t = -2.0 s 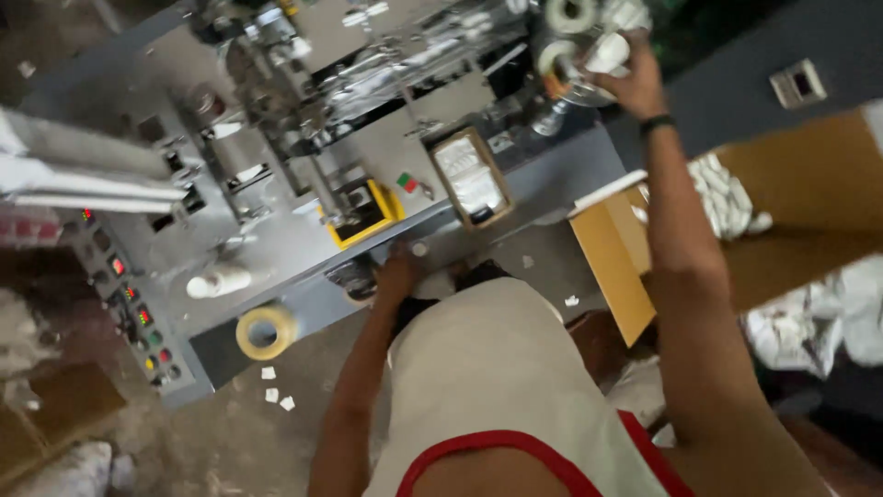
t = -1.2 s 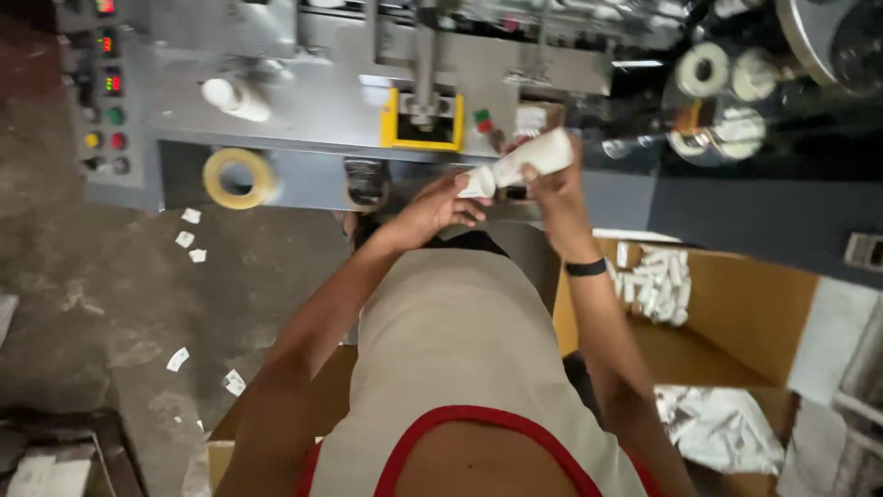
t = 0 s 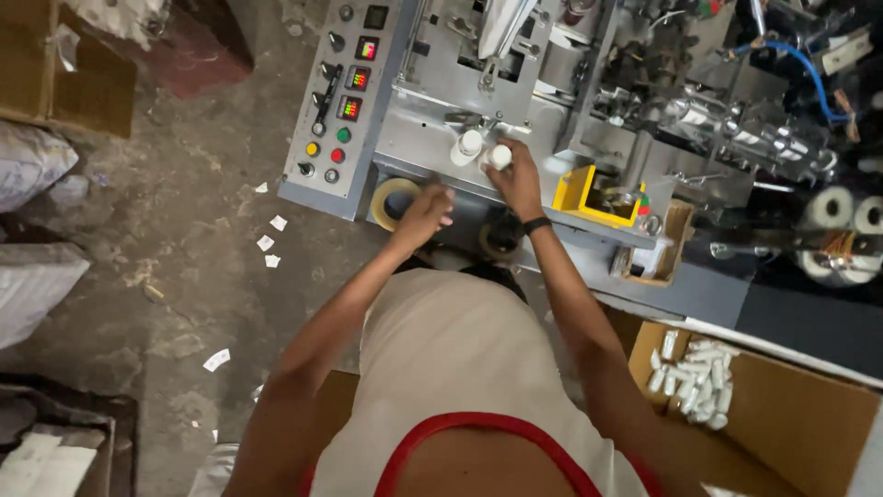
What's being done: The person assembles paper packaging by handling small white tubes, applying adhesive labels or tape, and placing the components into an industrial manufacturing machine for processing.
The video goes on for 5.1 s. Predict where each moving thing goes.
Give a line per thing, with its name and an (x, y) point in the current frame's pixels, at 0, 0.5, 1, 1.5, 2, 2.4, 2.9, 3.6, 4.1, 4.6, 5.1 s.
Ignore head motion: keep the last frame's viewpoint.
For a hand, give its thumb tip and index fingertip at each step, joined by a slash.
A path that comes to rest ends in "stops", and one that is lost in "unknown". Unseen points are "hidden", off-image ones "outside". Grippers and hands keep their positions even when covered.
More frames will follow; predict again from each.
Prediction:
left hand: (450, 196)/(452, 194) (491, 286)/(483, 272) (551, 345)/(555, 339) (654, 383)/(670, 385) (721, 435)/(723, 423) (722, 431)/(724, 415) (704, 463)/(737, 434) outside/(703, 473) outside/(671, 481) outside/(669, 476) outside/(680, 473)
right hand: (483, 168)/(499, 140) (515, 235)/(499, 216) (573, 283)/(588, 268) (650, 331)/(674, 319) (685, 363)/(704, 350) (704, 375)/(726, 364) (682, 377)/(707, 368) (654, 393)/(677, 391) (616, 394)/(648, 390) (607, 384)/(652, 382) (612, 370)/(657, 376)

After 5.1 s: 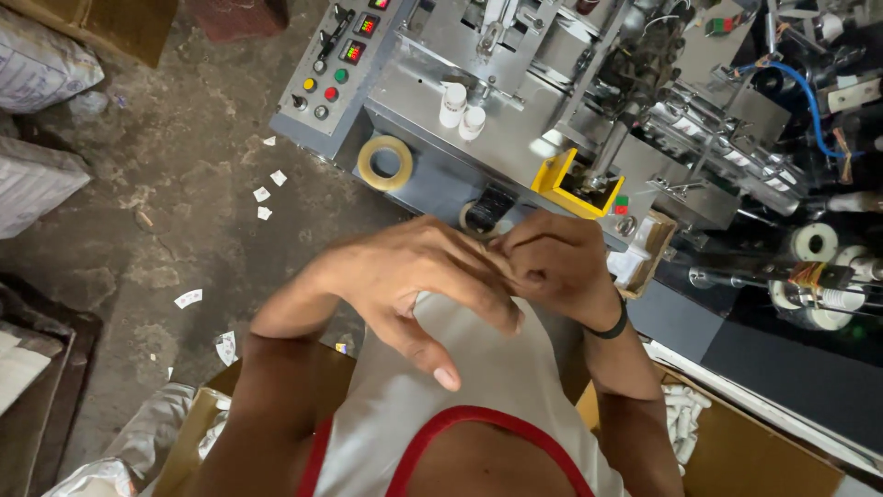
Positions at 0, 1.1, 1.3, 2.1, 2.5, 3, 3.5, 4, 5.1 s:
left hand: (447, 390)/(506, 332) (457, 372)/(513, 317) (435, 348)/(505, 314) (471, 250)/(577, 202) (457, 276)/(549, 187) (432, 288)/(516, 189) (462, 253)/(543, 185) (638, 294)/(683, 249) (639, 239)/(632, 235)
right hand: (489, 264)/(527, 266) (501, 258)/(510, 252) (488, 278)/(494, 244) (504, 261)/(521, 250) (490, 252)/(510, 235) (469, 251)/(488, 244) (500, 246)/(515, 225) (622, 310)/(638, 300) outside

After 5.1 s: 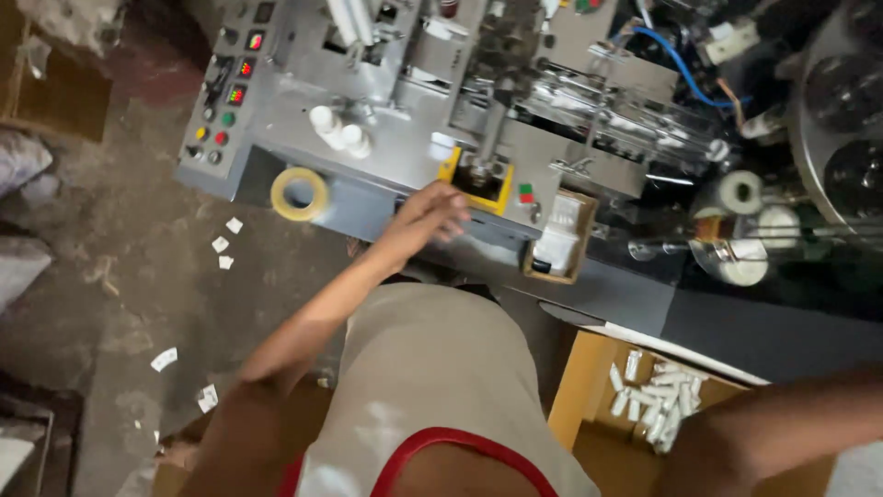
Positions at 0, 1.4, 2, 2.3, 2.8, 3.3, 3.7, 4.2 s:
stack of white paper cups: hidden (375, 130) (376, 117) (404, 181) hidden hidden hidden hidden
single white paper cup: hidden (391, 190) (398, 185) (438, 212) (493, 249) (501, 262) stops
clear plastic sleeve: hidden hidden hidden hidden hidden (589, 238) (600, 256) (554, 235)
left hand: (457, 202)/(464, 200) (340, 166)/(347, 167) (343, 153)/(355, 159) (375, 178)/(390, 182) (407, 233)/(410, 225) (500, 252)/(496, 243) (547, 261)/(539, 251) (569, 208)/(573, 216)
right hand: (724, 242)/(758, 196) (363, 140)/(379, 113) (365, 124)/(382, 111) (397, 188)/(414, 178) (503, 246)/(519, 228) (592, 245)/(596, 240) (615, 258)/(614, 254) (548, 287)/(546, 275)

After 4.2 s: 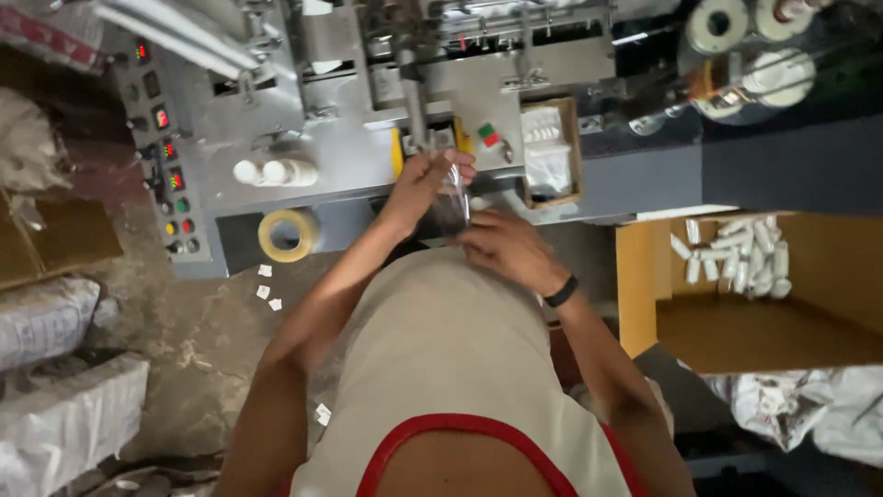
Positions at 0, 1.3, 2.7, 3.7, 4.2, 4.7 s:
stack of white paper cups: (290, 173) (290, 173) (304, 190) (463, 229) hidden hidden
clear plastic sleeve: (453, 197) (324, 229) (262, 180) (491, 247) hidden hidden
left hand: (455, 162)/(470, 163) (286, 265)/(297, 256) (285, 233)/(282, 215) (472, 228)/(476, 229) (507, 304)/(507, 284) (506, 305)/(498, 284)
right hand: (470, 254)/(460, 244) (338, 176)/(350, 180) (294, 197)/(283, 184) (478, 264)/(503, 224) (629, 239)/(634, 228) (599, 212)/(600, 212)

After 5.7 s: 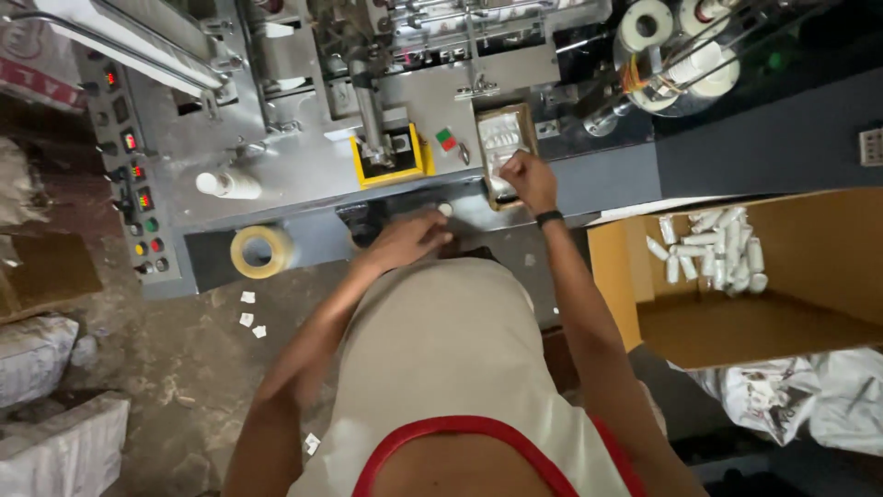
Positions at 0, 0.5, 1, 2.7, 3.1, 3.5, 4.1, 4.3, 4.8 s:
stack of white paper cups: hidden hidden hidden hidden (417, 180) (450, 200) (361, 197) (289, 168) (280, 156)
clear plastic sleeve: (502, 166) (497, 192) (481, 164) (369, 221) (370, 227) (337, 244) (252, 268) (252, 276) (241, 279)
left hand: (447, 239)/(442, 221) (483, 211)/(472, 202) (430, 182)/(431, 181) (362, 204)/(349, 205) (370, 195)/(369, 198) (326, 229)/(315, 226) (248, 255)/(240, 258) (251, 259)/(242, 262) (240, 266)/(233, 266)
right hand: (499, 171)/(507, 167) (521, 171)/(517, 170) (546, 137)/(553, 128) unknown

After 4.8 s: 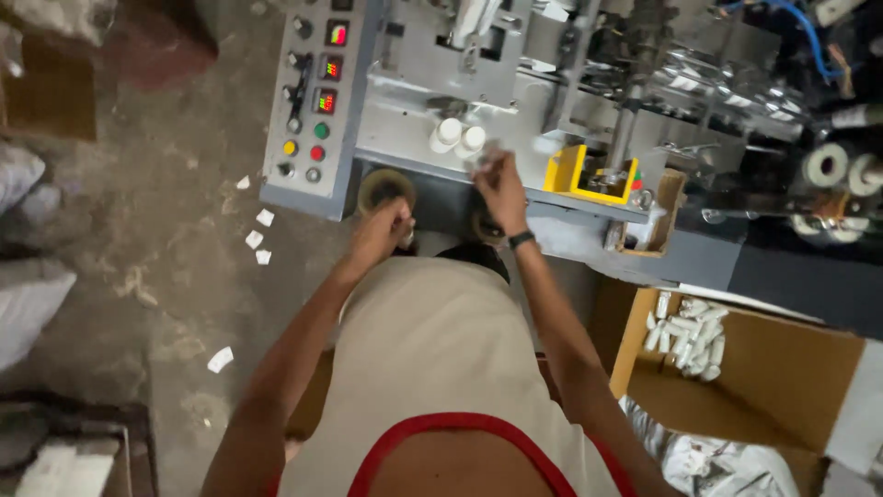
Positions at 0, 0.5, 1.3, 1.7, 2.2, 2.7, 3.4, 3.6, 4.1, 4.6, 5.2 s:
stack of white paper cups: (470, 142) (470, 142) (470, 142) (470, 142) (470, 142) (470, 142) (470, 142) (470, 142) (470, 142) (470, 142) (499, 150)
short stack of white paper cups: hidden hidden outside outside outside outside (502, 158) (498, 159) hidden hidden hidden
clear plastic sleeve: (407, 235) (438, 184) hidden hidden hidden hidden hidden hidden (493, 181) (502, 199) (503, 160)
left hand: (413, 222)/(403, 218) (485, 213)/(482, 204) (487, 233)/(484, 236) (472, 236)/(475, 241) (473, 236)/(470, 236) (451, 252)/(446, 236) (403, 285)/(397, 289) (400, 267)/(393, 264) (496, 209)/(490, 199) (494, 209)/(492, 206) (485, 187)/(478, 172)
right hand: (472, 177)/(487, 160) (709, 237)/(709, 235) outside outside outside outside (493, 178)/(497, 143) (488, 186)/(503, 142) (519, 191)/(520, 192) (506, 227)/(507, 219) (516, 181)/(514, 173)

